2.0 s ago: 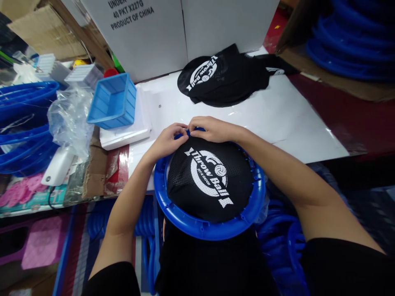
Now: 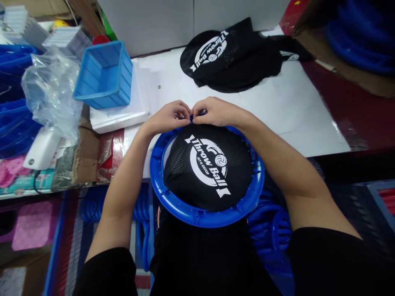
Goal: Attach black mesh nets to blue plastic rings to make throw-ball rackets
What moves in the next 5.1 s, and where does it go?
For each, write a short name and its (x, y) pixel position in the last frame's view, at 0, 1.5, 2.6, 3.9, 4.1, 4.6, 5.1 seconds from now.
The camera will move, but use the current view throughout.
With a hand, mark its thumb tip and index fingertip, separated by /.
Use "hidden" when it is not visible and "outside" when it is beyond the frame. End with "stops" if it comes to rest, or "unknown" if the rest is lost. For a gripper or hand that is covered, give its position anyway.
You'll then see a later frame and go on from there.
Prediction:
blue ring with black mesh net: (207, 171) (210, 164) (205, 163) stops
left hand: (189, 123)/(188, 124) (189, 125)/(185, 130) (188, 116)/(185, 120) (184, 115)/(181, 120) (184, 116)/(179, 121) (191, 117)/(190, 118) (190, 118)/(192, 122)
right hand: (194, 121)/(194, 123) (203, 119)/(203, 121) (200, 113)/(199, 116) (191, 112)/(193, 115) stops

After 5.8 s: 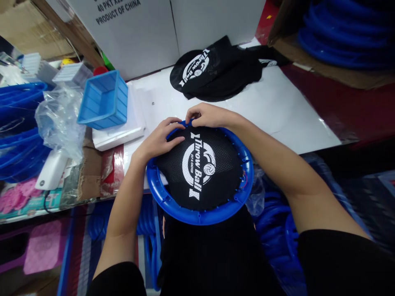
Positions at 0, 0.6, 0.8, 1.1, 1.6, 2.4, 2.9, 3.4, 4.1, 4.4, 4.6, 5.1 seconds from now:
blue ring with black mesh net: (200, 170) (201, 171) (201, 170) (203, 168) (206, 177) (205, 174) (205, 172) (204, 172) (205, 163) (204, 163) (203, 163) (202, 160)
left hand: (184, 138)/(187, 131) (176, 132)/(180, 134) (173, 132)/(172, 132) (174, 137)/(170, 137) (180, 149)/(174, 143) (174, 133)/(174, 135) (175, 130)/(174, 134) (176, 131)/(174, 133) (186, 138)/(180, 138) (182, 132)/(180, 133) (180, 130)/(179, 129) (177, 124)/(175, 125)
right hand: (193, 126)/(187, 125) (197, 129)/(193, 132) (196, 128)/(195, 131) (203, 127)/(203, 129) (188, 134)/(188, 132) (185, 128)/(188, 130) (188, 127)/(188, 129) (190, 127)/(190, 128) (194, 114)/(194, 116) (182, 124)/(181, 125) (184, 123)/(183, 123) (183, 117)/(182, 118)

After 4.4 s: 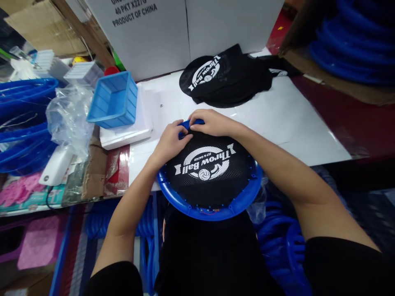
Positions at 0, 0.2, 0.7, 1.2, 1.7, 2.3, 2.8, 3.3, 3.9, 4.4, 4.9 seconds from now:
left hand: (189, 136)/(187, 137) (187, 133)/(186, 133) (185, 128)/(183, 129) (188, 133)/(189, 132) (196, 147)/(189, 142) (185, 133)/(181, 136) (180, 129)/(178, 131) stops
right hand: (190, 128)/(188, 129) (192, 127)/(190, 127) (191, 121)/(190, 122) (199, 125)/(198, 127) (201, 127)/(200, 128) (199, 125)/(198, 126) (196, 124)/(198, 125) (194, 124)/(196, 125) (188, 129)/(187, 130) stops

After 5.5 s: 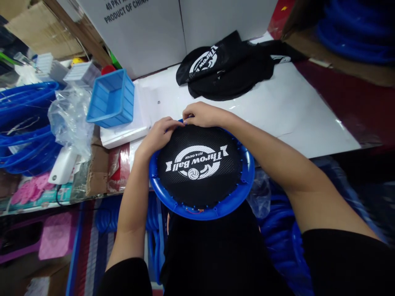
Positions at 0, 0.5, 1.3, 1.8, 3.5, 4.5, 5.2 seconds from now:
blue ring with black mesh net: (201, 167) (201, 163) (204, 167) (206, 166) (202, 162) (201, 162) (193, 150)
left hand: (174, 128)/(185, 129) (183, 136)/(183, 128) (180, 126)/(181, 128) (181, 126)/(182, 129) (185, 121)/(185, 122) (182, 120)/(184, 120) (180, 131)/(179, 117)
right hand: (185, 123)/(183, 125) (212, 119)/(218, 121) (196, 123)/(195, 126) (197, 121)/(196, 126) unknown

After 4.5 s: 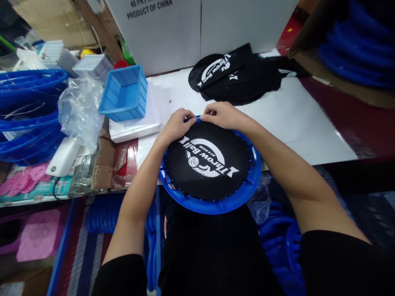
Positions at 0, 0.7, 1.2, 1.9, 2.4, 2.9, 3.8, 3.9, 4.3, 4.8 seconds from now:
blue ring with black mesh net: (209, 162) (203, 149) (195, 153) (193, 148) (200, 149) (202, 155) (210, 168) (208, 169) (216, 182) (222, 183)
smooth blue plastic cover ring: hidden hidden hidden hidden hidden (207, 141) (212, 173) (209, 185) (217, 207) (225, 209)
left hand: (194, 119)/(195, 120) (192, 130)/(190, 116) (210, 164)/(213, 137) (209, 158)/(212, 137) (201, 164)/(209, 159) (190, 191)/(190, 185) (241, 208)/(217, 164) (245, 221)/(219, 171) (252, 241)/(225, 179) (255, 242)/(220, 175)
right hand: (201, 117)/(202, 119) (239, 85)/(231, 84) unknown

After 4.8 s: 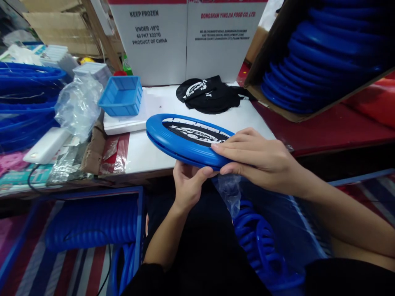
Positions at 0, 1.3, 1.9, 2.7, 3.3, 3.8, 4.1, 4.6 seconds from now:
blue ring with black mesh net: (195, 137) (191, 136) (190, 138) (190, 137) (188, 139) (188, 137) (192, 141) (190, 153)
smooth blue plastic cover ring: (195, 140) (190, 138) (188, 139) (188, 138) (186, 141) (186, 140) (191, 143) (190, 153)
left hand: (212, 166)/(196, 144) (207, 158)/(193, 138) (208, 157)/(194, 140) (208, 158)/(193, 138) (209, 158)/(193, 141) (210, 159)/(195, 140) (199, 164)/(195, 159) (189, 181)/(187, 188)
right hand: (221, 169)/(203, 150) (215, 160)/(201, 148) (213, 159)/(202, 149) (214, 157)/(201, 147) (212, 159)/(201, 150) (214, 161)/(201, 151) (206, 172)/(193, 164) (196, 197)/(185, 195)

